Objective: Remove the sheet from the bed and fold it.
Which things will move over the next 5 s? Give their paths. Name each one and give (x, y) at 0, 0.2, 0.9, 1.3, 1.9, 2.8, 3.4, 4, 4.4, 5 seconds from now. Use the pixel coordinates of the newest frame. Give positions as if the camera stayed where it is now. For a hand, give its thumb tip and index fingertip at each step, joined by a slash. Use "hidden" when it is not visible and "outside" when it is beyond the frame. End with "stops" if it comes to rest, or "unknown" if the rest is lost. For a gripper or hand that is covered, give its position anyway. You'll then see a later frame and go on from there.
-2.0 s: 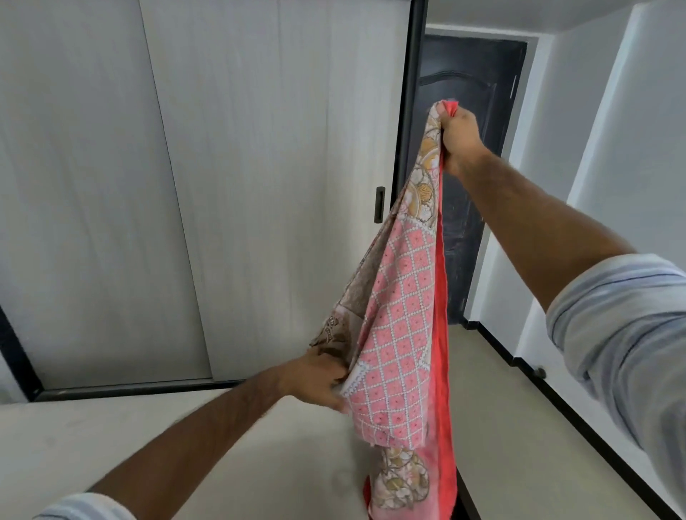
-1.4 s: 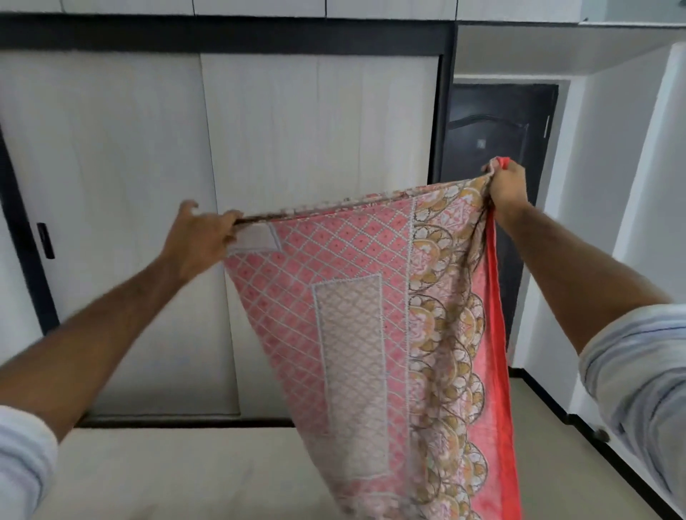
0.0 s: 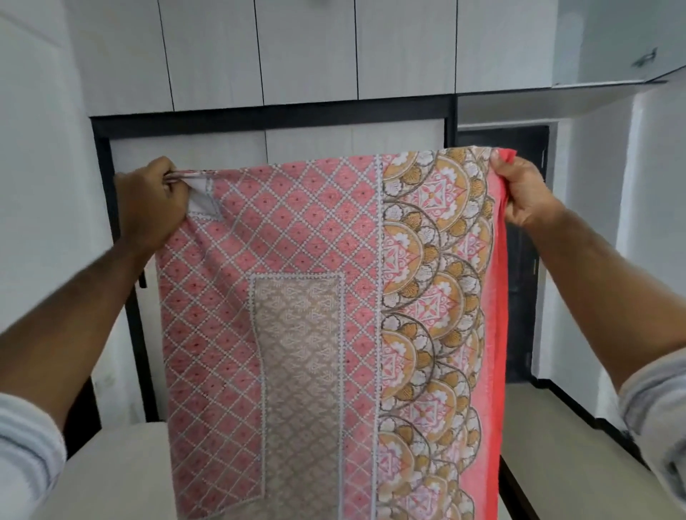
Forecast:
pink patterned sheet with red border: (338, 332) (333, 343) (339, 377) (350, 433) (347, 511) outside outside outside outside outside
left hand: (170, 173)/(176, 182) (172, 189)/(174, 188) (241, 284)/(242, 284) (280, 350)/(281, 349) (250, 503)/(261, 495) outside outside (311, 518)/(308, 499) (302, 507)/(294, 494) outside
right hand: (490, 157)/(475, 161) (488, 165)/(477, 170) (415, 265)/(411, 269) (409, 336)/(406, 336) (440, 497)/(436, 498) outside outside outside/(351, 509) (384, 507)/(392, 495) outside

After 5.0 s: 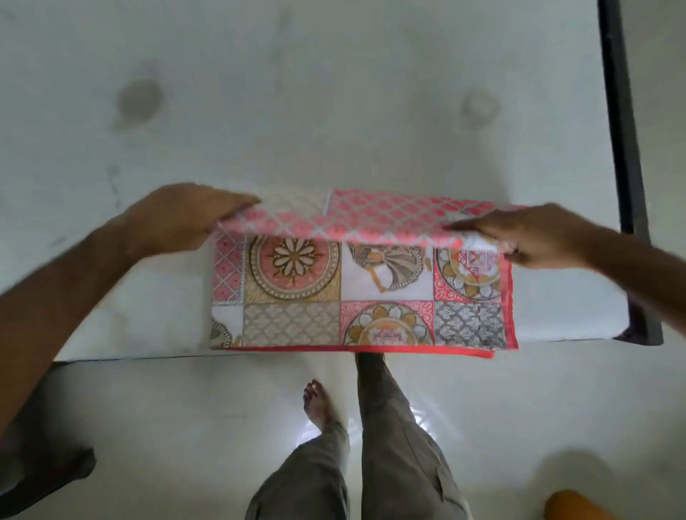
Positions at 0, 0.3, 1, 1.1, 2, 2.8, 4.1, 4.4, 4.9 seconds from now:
pink patterned sheet with red border: (362, 270) (365, 292) (355, 298) (359, 296) (452, 291) (445, 291) outside outside outside
left hand: (208, 219)/(252, 195) (218, 342)/(271, 314) (249, 288)/(245, 275) (264, 289)/(261, 267) (430, 289)/(415, 245) (418, 295)/(394, 274) unknown
right hand: (510, 258)/(451, 222) (474, 341)/(427, 316) (346, 276)/(365, 237) (343, 264)/(365, 234) (516, 299)/(534, 280) (479, 250)/(525, 250) unknown

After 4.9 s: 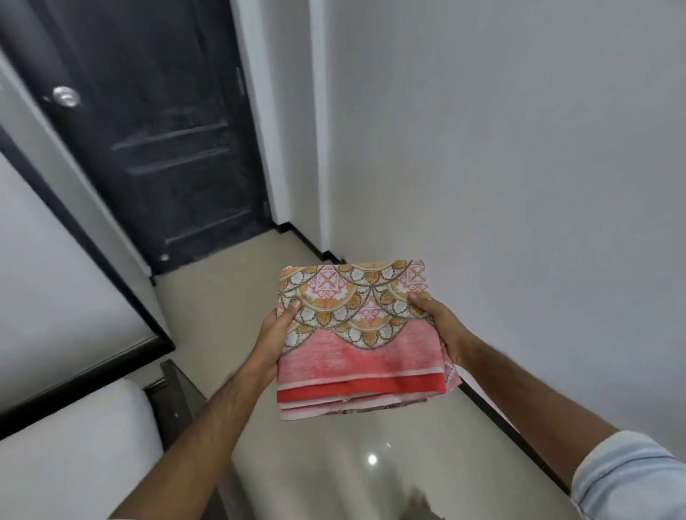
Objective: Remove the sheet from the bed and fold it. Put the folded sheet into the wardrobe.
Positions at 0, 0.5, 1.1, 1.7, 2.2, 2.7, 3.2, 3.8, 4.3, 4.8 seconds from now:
pink patterned sheet with red border: (362, 336) (223, 250) (36, 269) outside outside outside hidden hidden hidden hidden
left hand: (302, 305)/(308, 303) (163, 229)/(168, 233) outside outside outside outside unknown
right hand: (409, 298)/(396, 305) (235, 193)/(230, 205) (17, 208)/(14, 211) outside outside outside unknown

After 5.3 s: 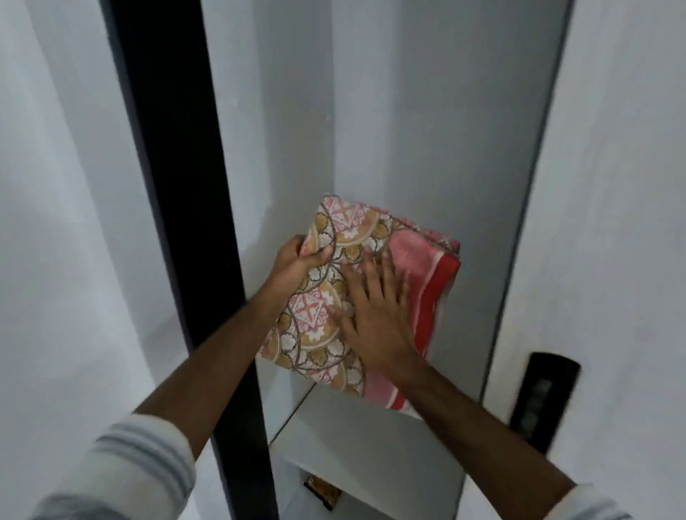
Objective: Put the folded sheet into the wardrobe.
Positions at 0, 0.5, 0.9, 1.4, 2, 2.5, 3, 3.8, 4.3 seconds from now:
pink patterned sheet with red border: (354, 300) (353, 331) (355, 308) (349, 306) (349, 306) (349, 306) (349, 306) hidden hidden
light wood sliding wardrobe door: (611, 268) (611, 268) (611, 268) (611, 268) outside outside outside (487, 248) (416, 241)
left hand: (335, 251)/(325, 241) (352, 328)/(354, 311) (353, 301)/(353, 290) (425, 316)/(437, 289) outside outside (660, 381)/(661, 327) (326, 310)/(317, 257) (259, 286)/(247, 243)
right hand: (335, 302)/(349, 260) (357, 321)/(375, 310) (353, 311)/(372, 304) (446, 346)/(459, 309) outside outside (654, 420)/(682, 344) (348, 330)/(342, 269) (276, 308)/(267, 247)

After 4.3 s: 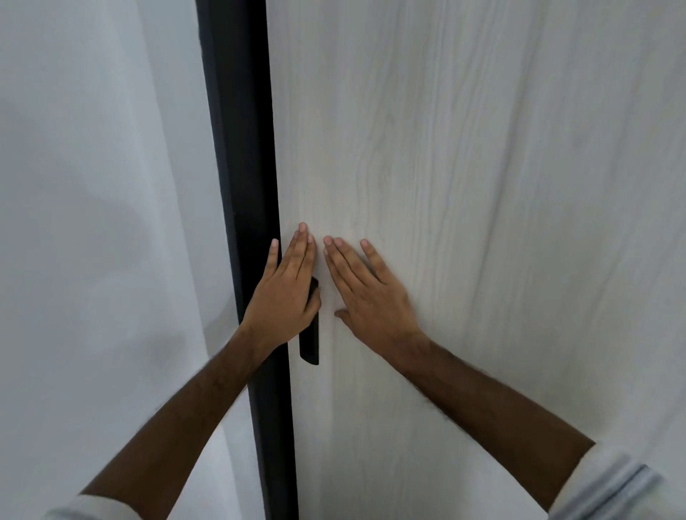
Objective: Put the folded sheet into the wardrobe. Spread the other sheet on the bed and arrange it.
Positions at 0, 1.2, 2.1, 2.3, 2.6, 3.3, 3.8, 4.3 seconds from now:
light wood sliding wardrobe door: (482, 247) (373, 518) stops

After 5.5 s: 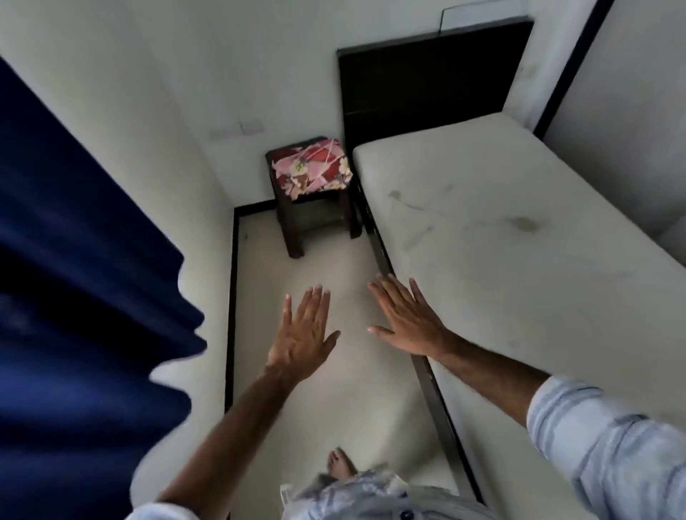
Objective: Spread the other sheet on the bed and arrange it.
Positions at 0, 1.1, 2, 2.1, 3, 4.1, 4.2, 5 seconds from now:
red and pink floral sheet: (312, 168) (312, 168) (313, 167) (312, 163) (340, 119) (502, 45) (494, 57) (483, 75)
left hand: (335, 330)/(320, 297) (297, 131)/(294, 125) (288, 151)/(284, 153) (292, 149)/(287, 150) (327, 97)/(328, 93) outside outside (490, 4)/(495, 22)
right hand: (371, 329)/(375, 285) (319, 132)/(325, 118) (313, 161)/(318, 156) (315, 154)/(321, 149) (358, 83)/(359, 85) outside outside (520, 15)/(517, 24)

